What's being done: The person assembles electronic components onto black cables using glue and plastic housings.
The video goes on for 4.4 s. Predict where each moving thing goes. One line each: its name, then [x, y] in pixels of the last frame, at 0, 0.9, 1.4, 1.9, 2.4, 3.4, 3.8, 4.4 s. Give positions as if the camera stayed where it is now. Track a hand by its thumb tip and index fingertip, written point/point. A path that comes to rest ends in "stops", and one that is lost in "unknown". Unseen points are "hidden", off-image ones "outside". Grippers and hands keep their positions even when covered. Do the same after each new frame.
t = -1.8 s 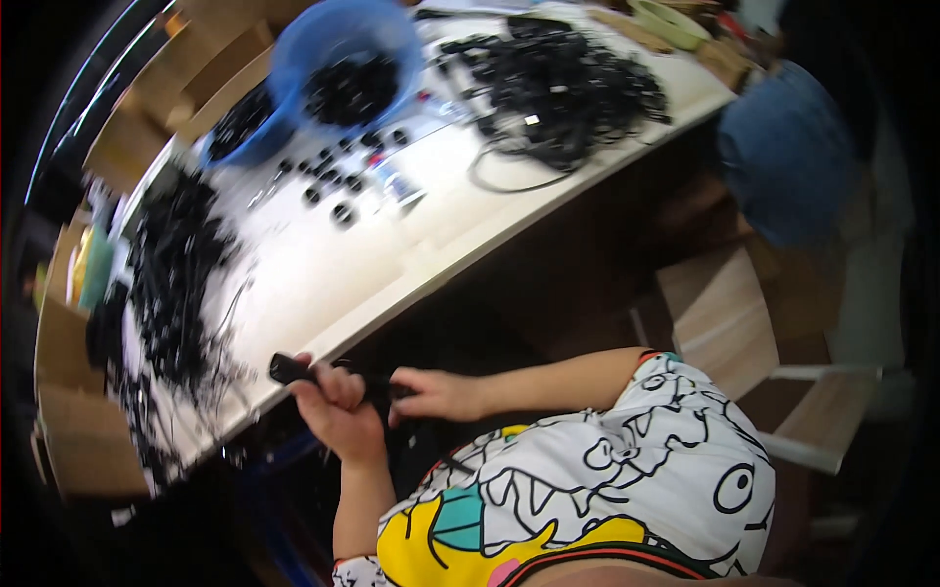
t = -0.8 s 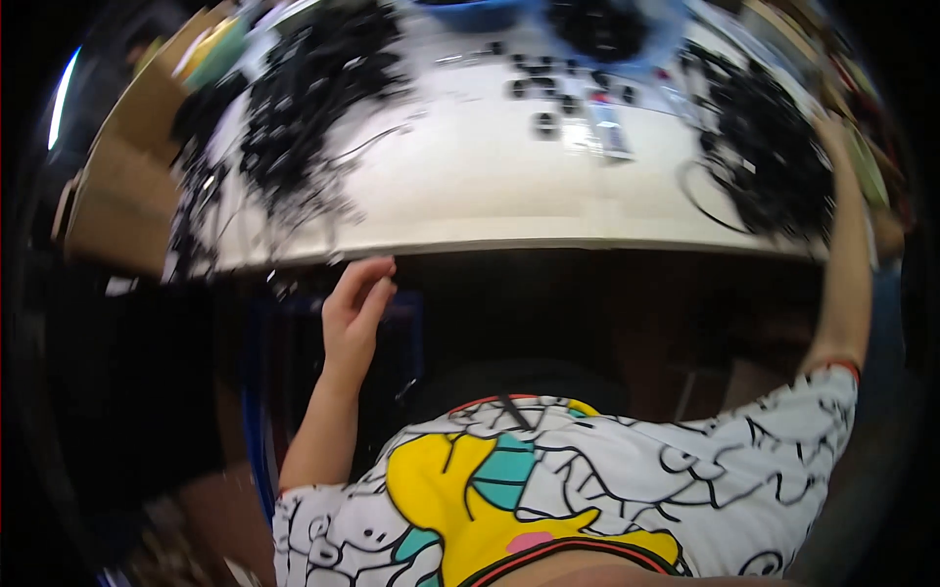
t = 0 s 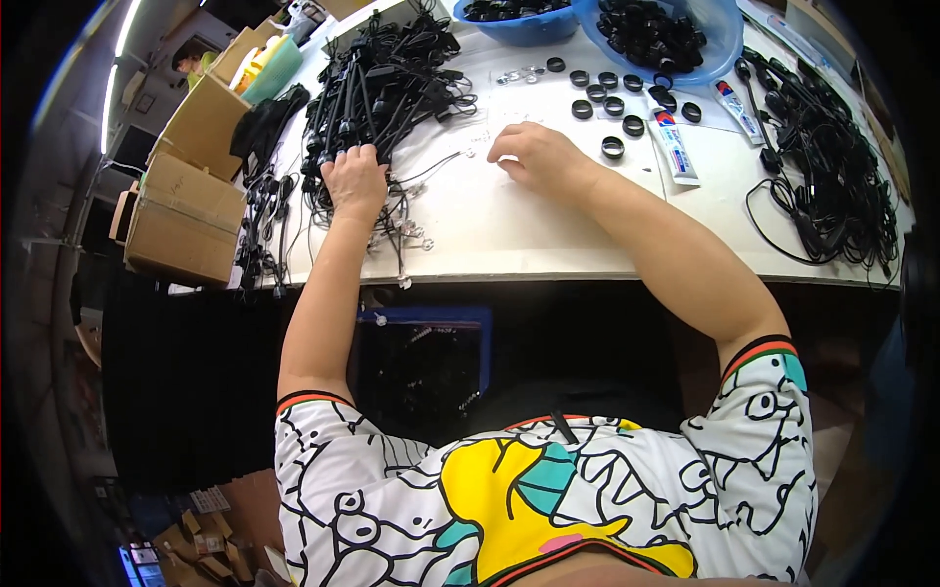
black gooseneck lamp with cable: hidden [419, 194] [487, 318] [455, 312] [511, 331] [522, 355] [522, 364] [527, 362]
left hand: [383, 165]/[373, 159] [342, 228]/[345, 211] [374, 304]/[414, 267] [330, 348]/[347, 286] [499, 335]/[528, 299] [502, 352]/[510, 347] [507, 358]/[515, 353] [511, 361]/[518, 356]
right hand: [505, 164]/[496, 163] [474, 218]/[466, 176] [553, 361]/[561, 359] [570, 346]/[562, 326] [502, 343]/[490, 316] [537, 352]/[538, 349] [527, 366]/[537, 366] [534, 362]/[542, 359]

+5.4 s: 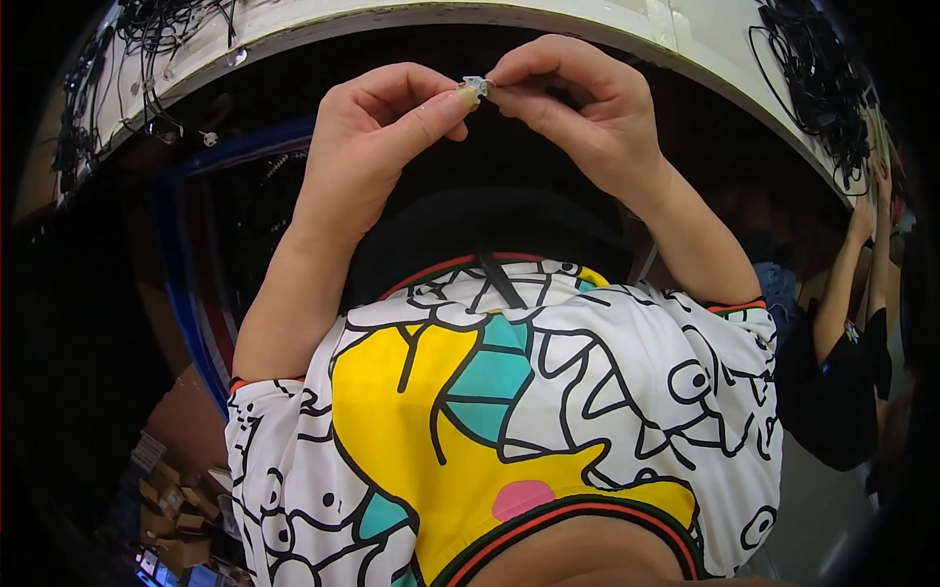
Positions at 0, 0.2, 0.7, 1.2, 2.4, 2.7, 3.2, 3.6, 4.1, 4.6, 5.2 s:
black gooseneck lamp with cable: [479, 90] [479, 83] [471, 86] [500, 122] [372, 112] [410, 127] [419, 132] [423, 132] [423, 137] [415, 137] [416, 133]
white glue tube: outside outside outside outside [604, 101] [504, 154] [594, 195] [589, 194] [580, 198] [586, 195] [586, 186]
left hand: [465, 100]/[470, 98] [461, 89]/[470, 88] [448, 86]/[467, 86] [517, 163]/[494, 82] [438, 119]/[426, 104] [472, 150]/[465, 117] [466, 159]/[464, 130] [458, 161]/[467, 136] [467, 164]/[470, 137] [467, 161]/[464, 136] [466, 154]/[465, 133]
right hand: [507, 104]/[499, 84] [511, 101]/[505, 82] [502, 109]/[495, 92] [509, 59]/[501, 47] outside/[571, 10] [473, 122]/[483, 115] [510, 140]/[496, 169] [499, 145]/[488, 170] [488, 157]/[482, 175] [489, 164]/[487, 173] [474, 161]/[486, 172]

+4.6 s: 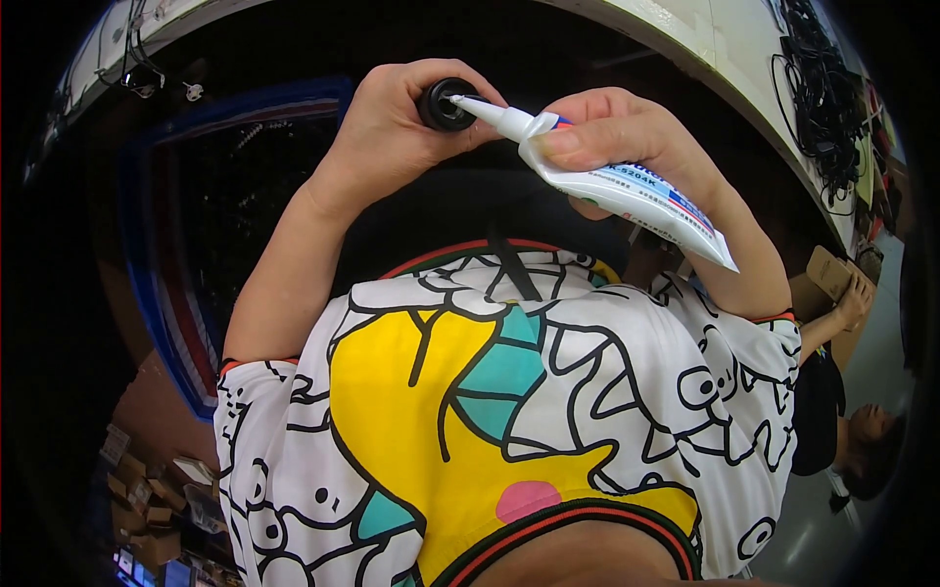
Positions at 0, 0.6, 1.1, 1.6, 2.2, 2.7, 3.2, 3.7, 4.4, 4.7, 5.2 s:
black gooseneck lamp with cable: [446, 104] [448, 100] [480, 71] [490, 79] [477, 76] [488, 6] [460, 24] [476, 56] [455, 101] [442, 104] [451, 37]
white glue tube: [624, 188] [627, 179] [654, 182] [710, 48] [743, 40] [750, 29] stops
left hand: [501, 137]/[502, 111] [498, 131]/[502, 108] [540, 113]/[533, 83] [507, 119]/[524, 65] [504, 150]/[524, 22] [538, 82]/outside [581, 48]/outside [537, 100]/outside [478, 97]/[513, 87] [468, 113]/[500, 99] [461, 60]/[480, 17]
right hand: [545, 143]/[526, 153] [536, 137]/[528, 151] [614, 150]/[584, 150] [739, 8]/[711, 18] outside/[764, 5] [437, 177]/[411, 148] [430, 192]/[427, 177] [415, 167]/[405, 152] [480, 140]/[472, 145] [478, 146]/[469, 150] [510, 167]/[502, 153]

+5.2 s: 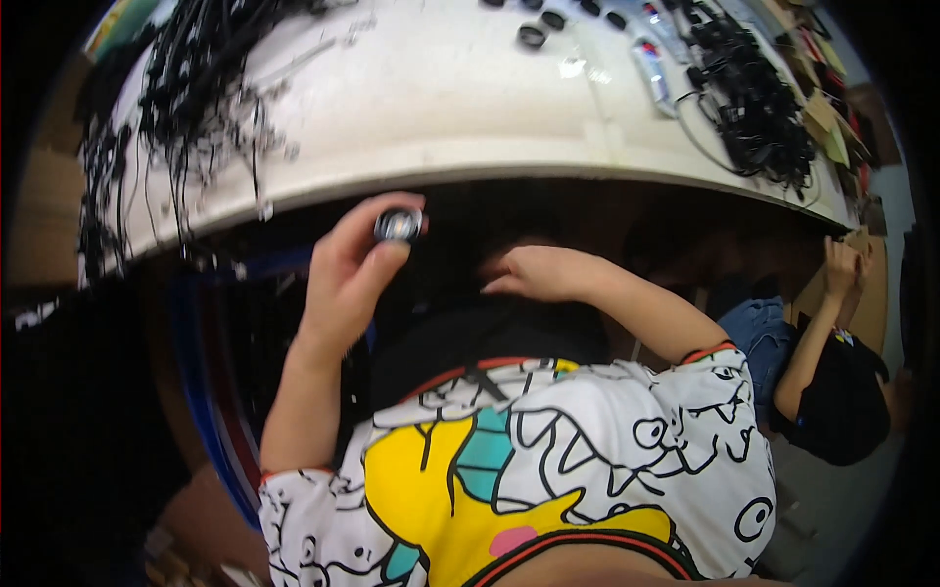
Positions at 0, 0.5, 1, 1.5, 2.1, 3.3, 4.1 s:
black gooseneck lamp with cable: [398, 227] [356, 223] [328, 237] [328, 223] [353, 227] [434, 217] [411, 216]
black plastic ring cap: [530, 37] [530, 37] [530, 37] [530, 37] [530, 37] [530, 37] [484, 102]
clear round lens: hidden hidden hidden [462, 46] [467, 85] [440, 210] [412, 208]
bunch of clear lenses: outside outside outside [445, 45] stops
left hand: [406, 245]/[414, 202] [366, 239]/[372, 190] [340, 261]/[350, 213] [328, 253]/[349, 182] [364, 252]/[379, 206] [443, 236]/[452, 214] [421, 241]/[431, 211]
right hand: [492, 290]/[487, 278] outside outside [467, 28]/[454, 3] [468, 67]/[477, 74] [475, 209]/[433, 160] [500, 108]/[498, 73]

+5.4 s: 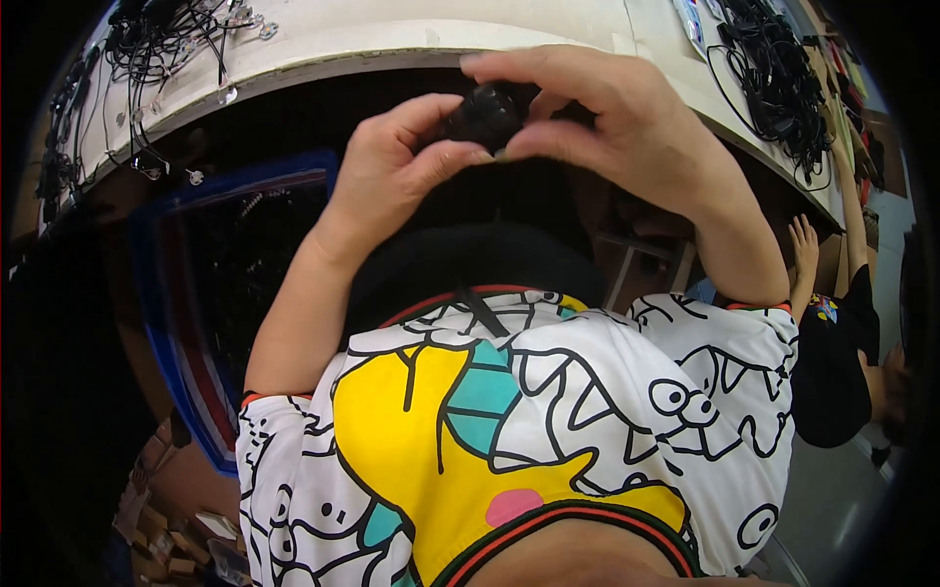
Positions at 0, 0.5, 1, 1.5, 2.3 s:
black gooseneck lamp with cable: [477, 120] [457, 113] [471, 129] [468, 143] [285, 71]
black plastic ring cap: [496, 109] [495, 110] [502, 123] [492, 138] hidden
left hand: [479, 152]/[478, 117] [463, 140]/[462, 106] [477, 158]/[464, 129] [480, 166]/[462, 137] [274, 82]/[322, 54]
right hand: [510, 140]/[506, 92] [480, 112]/[513, 83] [498, 143]/[504, 114] [477, 130]/[504, 155] [448, 143]/[439, 139]

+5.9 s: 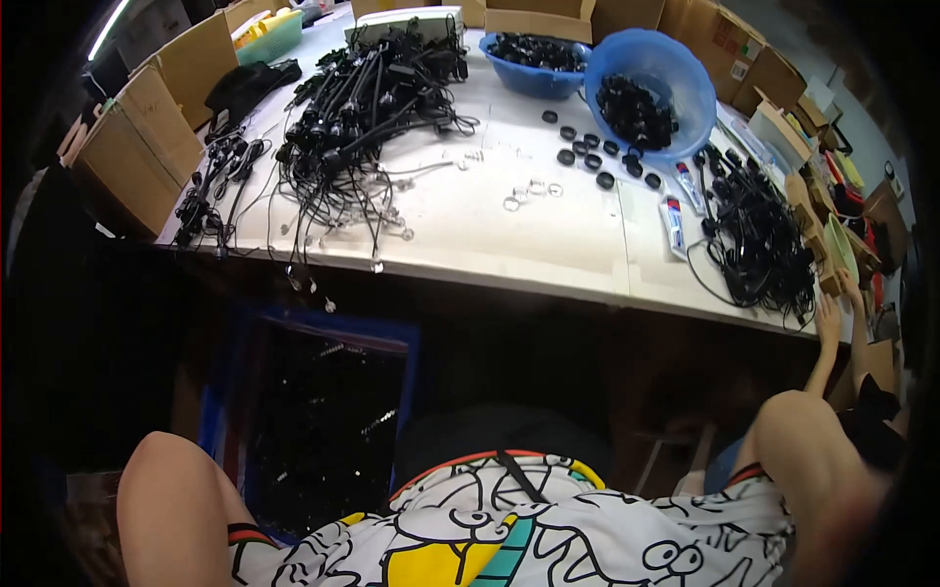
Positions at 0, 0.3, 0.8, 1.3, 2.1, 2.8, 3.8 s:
black gooseneck lamp with cable: [379, 129] [379, 129] [400, 131] [335, 82] [476, 334] [440, 309] [483, 339]
left hand: [80, 477]/[25, 314] [89, 310]/[70, 190] [361, 164]/[342, 152] [285, 126]/[301, 137] [395, 287]/[434, 263] [355, 293]/[374, 237] [462, 329]/[468, 315]

